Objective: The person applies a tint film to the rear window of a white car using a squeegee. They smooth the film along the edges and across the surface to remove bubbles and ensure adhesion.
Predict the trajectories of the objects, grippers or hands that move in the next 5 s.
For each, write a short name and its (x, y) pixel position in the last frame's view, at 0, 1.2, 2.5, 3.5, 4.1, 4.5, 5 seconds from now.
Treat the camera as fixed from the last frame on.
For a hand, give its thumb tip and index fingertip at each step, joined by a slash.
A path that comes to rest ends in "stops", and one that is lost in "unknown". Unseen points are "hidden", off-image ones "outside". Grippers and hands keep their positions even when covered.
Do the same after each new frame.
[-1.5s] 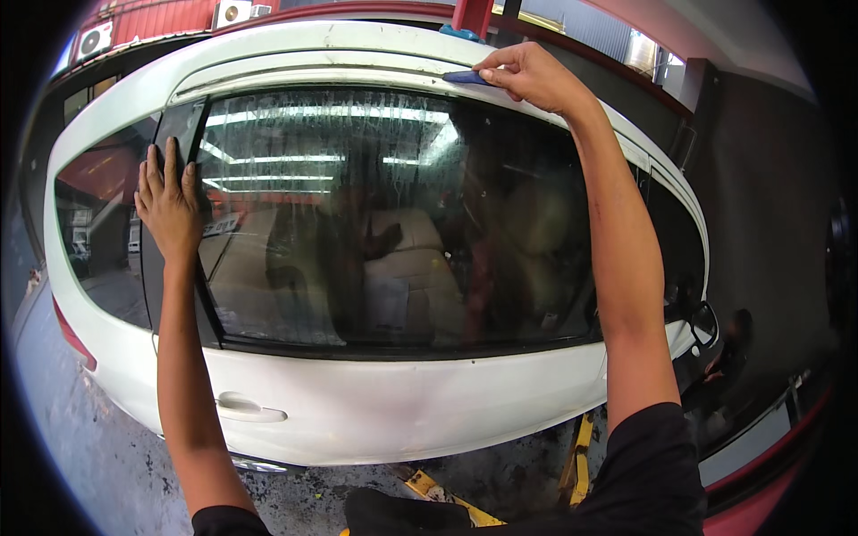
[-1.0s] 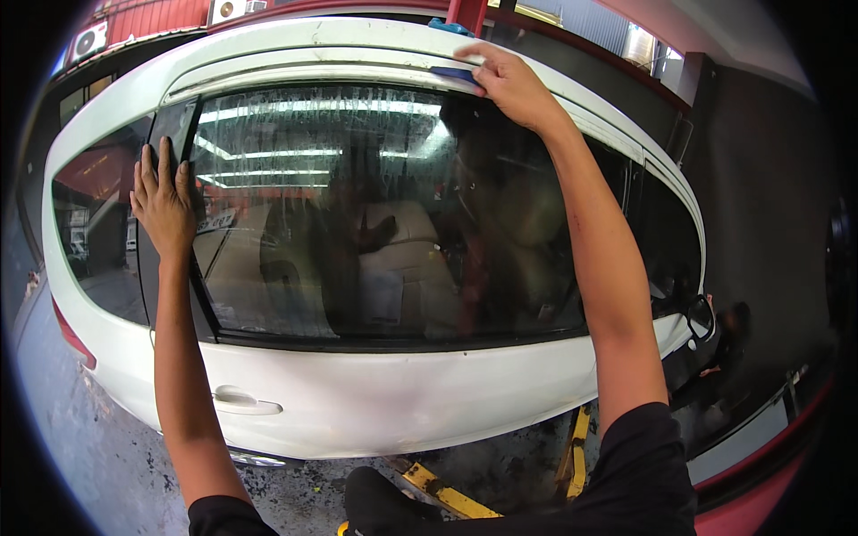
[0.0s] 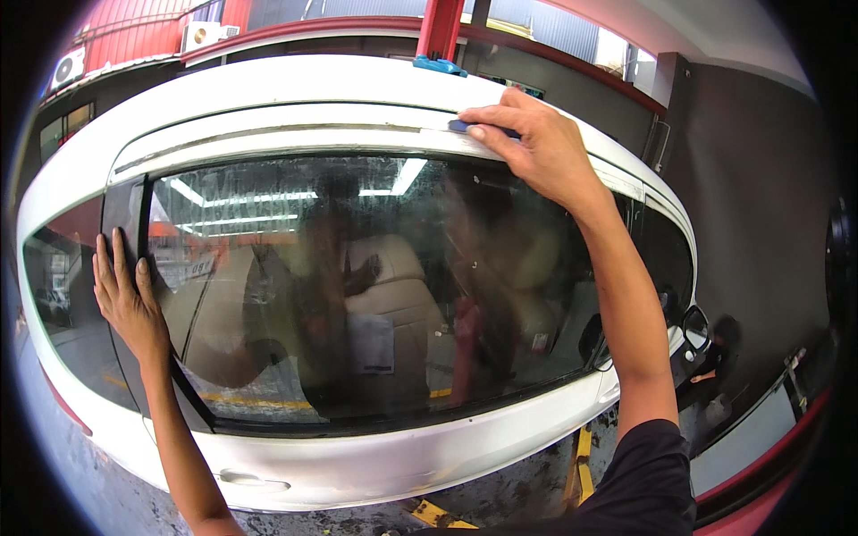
blue plastic scraper tool: (504, 133) (485, 135) (491, 138) (477, 138) (481, 136) (471, 133) (468, 136)
right hand: (478, 131)/(471, 116) (443, 138)/(433, 128) (441, 133)/(434, 122) (435, 133)/(427, 122) (435, 131)/(427, 122) (431, 129)/(421, 119) (428, 134)/(420, 120)

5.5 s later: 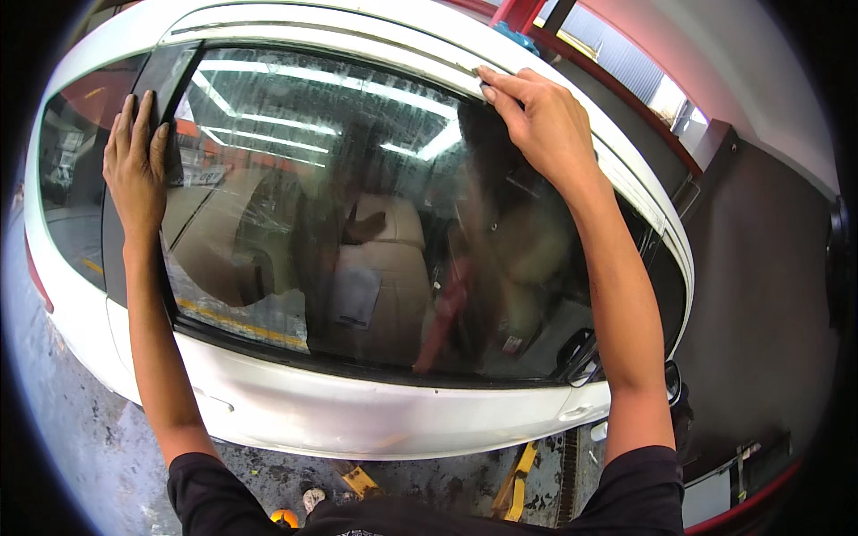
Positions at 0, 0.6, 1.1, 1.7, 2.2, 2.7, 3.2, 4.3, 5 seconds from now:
blue plastic scraper tool: (524, 107) (521, 104) (509, 103) (497, 319) (449, 399) (454, 406) (460, 410) (435, 431) (433, 432)
left hand: (162, 125)/(152, 92) (163, 122)/(151, 90) (162, 123)/(150, 91) (460, 85)/(465, 58) (457, 65)/(456, 57) (445, 61)/(442, 54) (435, 45)/(422, 39) (443, 61)/(436, 49) (440, 60)/(434, 54)
right hand: (491, 89)/(484, 76) (483, 84)/(486, 68) (474, 77)/(477, 63) (487, 311)/(479, 289) (438, 374)/(421, 357) (447, 378)/(427, 365) (459, 378)/(437, 369) (423, 405)/(400, 401) (419, 405)/(396, 400)

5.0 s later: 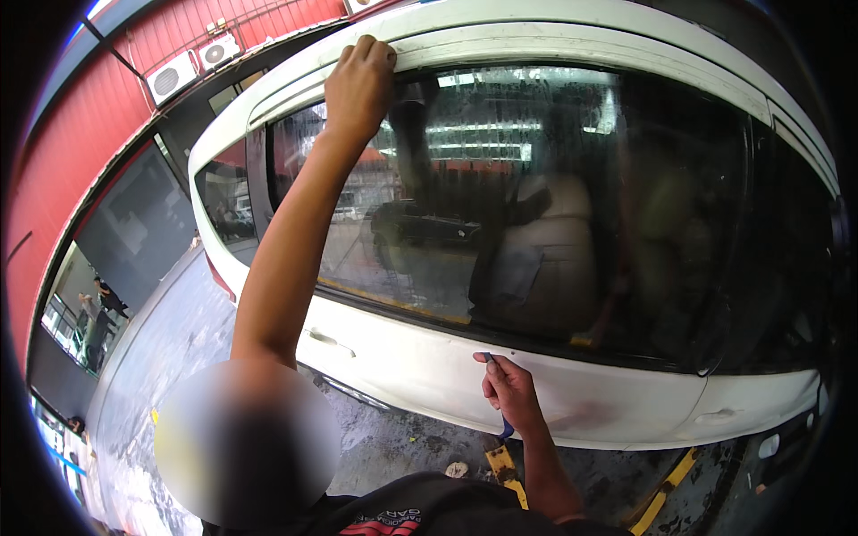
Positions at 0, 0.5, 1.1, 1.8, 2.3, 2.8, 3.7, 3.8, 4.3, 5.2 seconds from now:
blue plastic scraper tool: (503, 397) (510, 390) (488, 372) (494, 364) stops
left hand: (390, 58)/(387, 56) (374, 53)/(374, 49) (383, 57)/(383, 55) (377, 56)/(379, 61) (375, 57)/(378, 58) (379, 68)/(382, 58) (378, 63)/(375, 68) (377, 61)/(373, 67) (379, 65)/(383, 61) (379, 55)/(372, 55)
right hand: (489, 365)/(474, 358) (498, 357)/(483, 350) (471, 344)/(456, 339) (475, 335)/(460, 334) (475, 341)/(460, 341) (479, 335)/(464, 337) (484, 339)/(465, 341) (484, 342)/(464, 344) (476, 341)/(459, 344) (474, 339)/(459, 343)

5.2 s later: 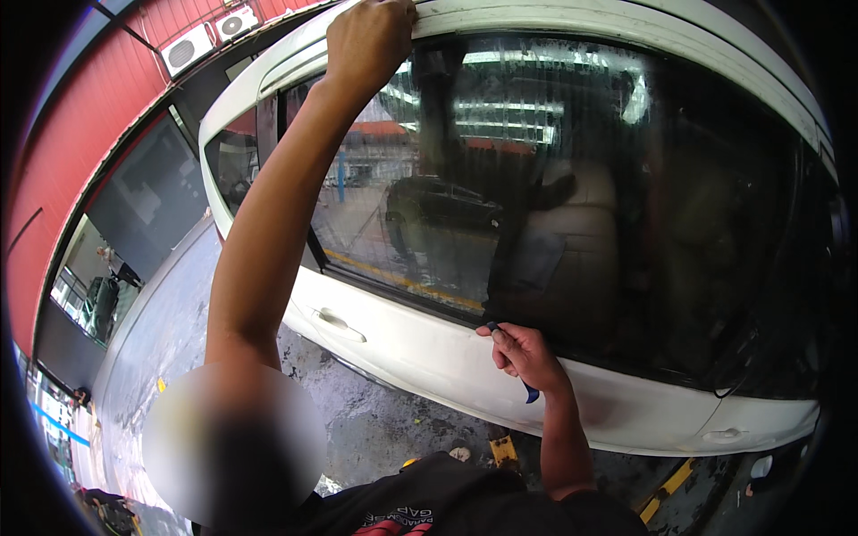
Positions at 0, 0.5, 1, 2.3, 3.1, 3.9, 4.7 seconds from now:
left hand: (408, 16)/(400, 17) (404, 11)/(396, 20) (409, 11)/(397, 15) (399, 17)/(390, 26) (396, 22)/(392, 28) (392, 22)/(392, 25) (420, 23)/(413, 15)
right hand: (495, 333)/(478, 335) (491, 339)/(476, 341) (493, 336)/(477, 338) (492, 333)/(476, 336) (492, 341)/(476, 343) (495, 335)/(479, 338) (508, 322)/(494, 318)

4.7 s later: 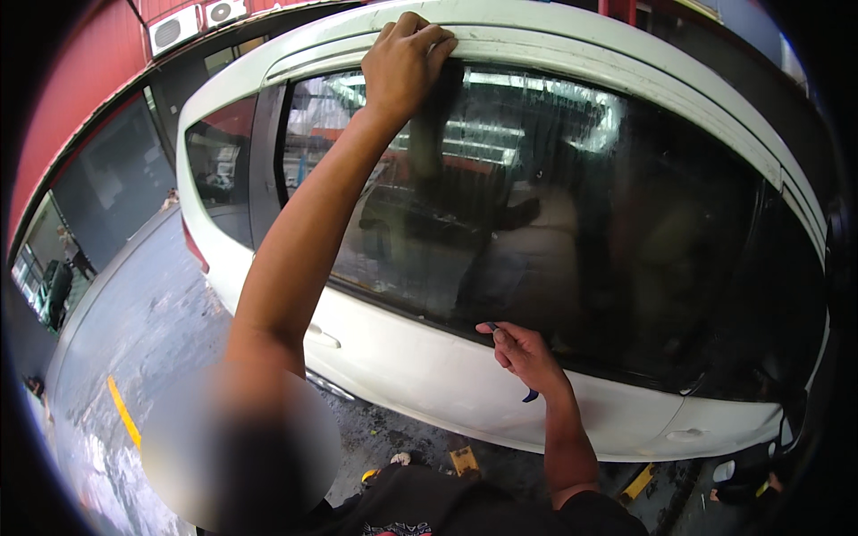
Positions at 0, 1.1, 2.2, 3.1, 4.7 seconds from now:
blue plastic scraper tool: (516, 363) (473, 37) (492, 47) (507, 39) (494, 40)
left hand: (452, 42)/(447, 34) (295, 109)/(289, 85) (287, 109)/(276, 89) stops
right hand: (496, 329)/(480, 326) (450, 42)/(454, 36) (460, 47)/(457, 39) (472, 43)/(469, 35) (460, 44)/(461, 31)

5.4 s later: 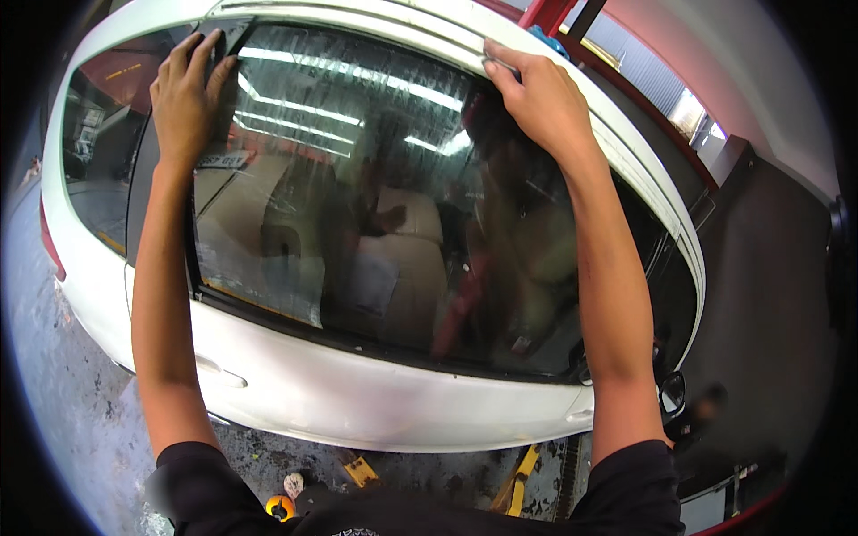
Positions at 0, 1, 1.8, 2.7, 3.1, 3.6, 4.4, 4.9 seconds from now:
blue plastic scraper tool: (520, 79) (516, 237) (517, 231) (488, 312) (479, 323) (472, 312) (466, 331) (458, 335)
left hand: (225, 58)/(215, 27) (473, 49)/(468, 39) (436, 23)/(415, 20) (463, 39)/(451, 39) (465, 40)/(450, 32) (454, 30)/(438, 31) (423, 26)/(429, 17) (449, 37)/(438, 36)
right hand: (490, 64)/(490, 48) (511, 196)/(508, 176) (514, 196)/(505, 178) (486, 319)/(468, 293) (471, 312)/(455, 292) (470, 308)/(454, 285) (462, 310)/(445, 292) (450, 317)/(432, 302)

